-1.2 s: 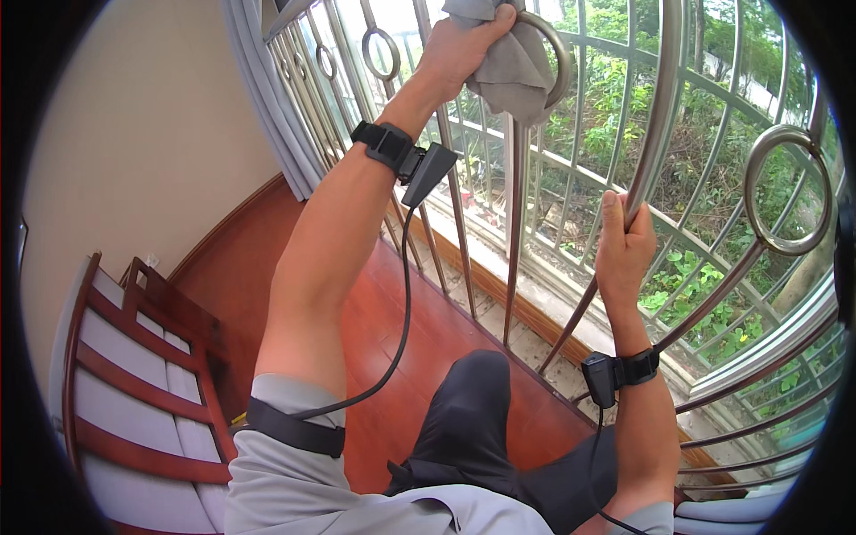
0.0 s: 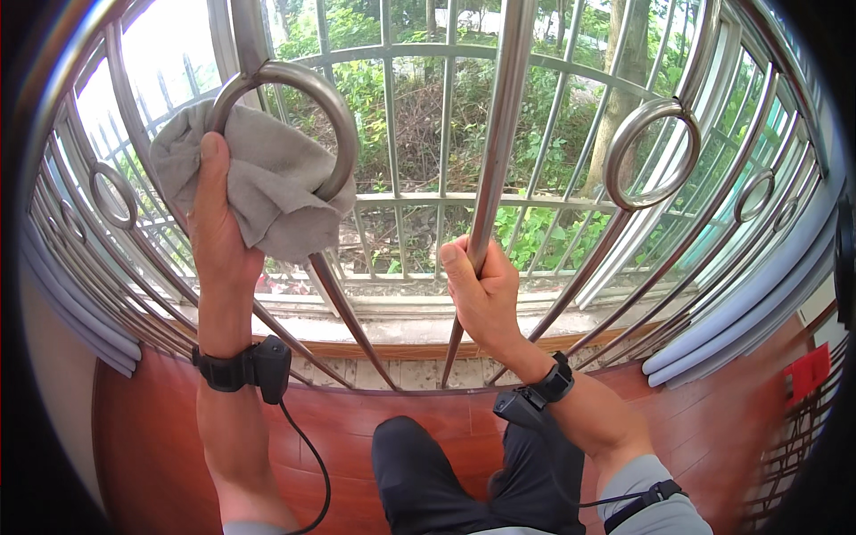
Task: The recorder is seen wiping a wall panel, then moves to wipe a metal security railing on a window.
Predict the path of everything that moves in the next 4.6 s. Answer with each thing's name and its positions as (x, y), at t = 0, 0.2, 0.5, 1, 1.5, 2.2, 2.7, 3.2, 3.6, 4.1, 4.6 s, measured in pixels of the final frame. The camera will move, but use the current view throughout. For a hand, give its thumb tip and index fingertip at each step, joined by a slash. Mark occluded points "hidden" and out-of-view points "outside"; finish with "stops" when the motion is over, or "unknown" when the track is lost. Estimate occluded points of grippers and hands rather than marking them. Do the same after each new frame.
gray cleaning cloth: (261, 181) (254, 175) (253, 176) (239, 188) (255, 224) (123, 96) (115, 90) (183, 140) (261, 288) (317, 357) (328, 367)
left hand: (206, 142)/(234, 123) (200, 138)/(230, 120) (202, 133)/(231, 120) (194, 141)/(222, 127) (261, 190)/(251, 179) unknown
right hand: (446, 249)/(450, 262) (443, 246)/(445, 259) (434, 247)/(438, 261) (419, 256)/(435, 272) (447, 239)/(451, 248) (462, 225)/(462, 239) (453, 229)/(455, 242) (456, 218)/(456, 231) (463, 216)/(460, 223) (473, 214)/(470, 222) (481, 211)/(478, 217)

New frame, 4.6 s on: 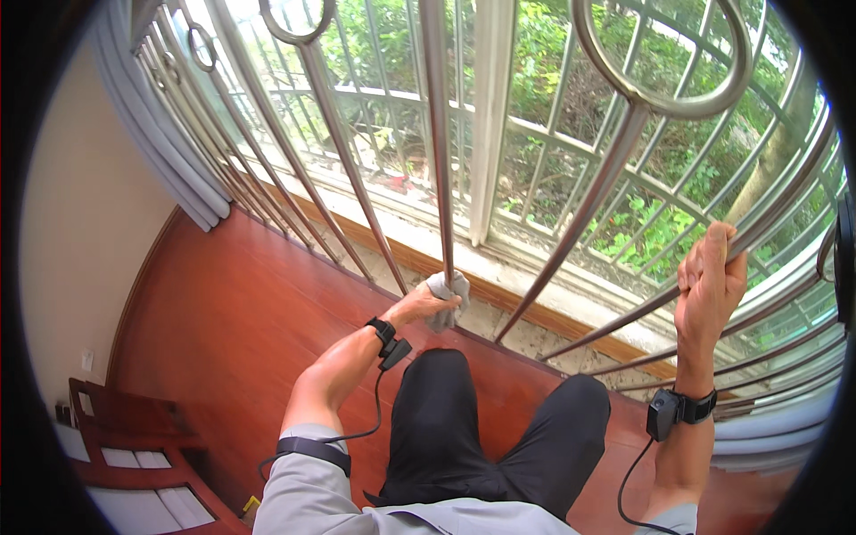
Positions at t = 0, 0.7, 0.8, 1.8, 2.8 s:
gray cleaning cloth: (449, 297) (294, 144) (272, 139) (384, 237) (357, 193)
left hand: (460, 301)/(465, 288) (247, 112)/(280, 104) (231, 107)/(265, 98) (393, 219)/(387, 215) (358, 173)/(358, 165)
right hand: (718, 227)/(708, 229) (700, 227)/(693, 232) (699, 228)/(692, 233) (715, 221)/(707, 228) (707, 227)/(699, 232)

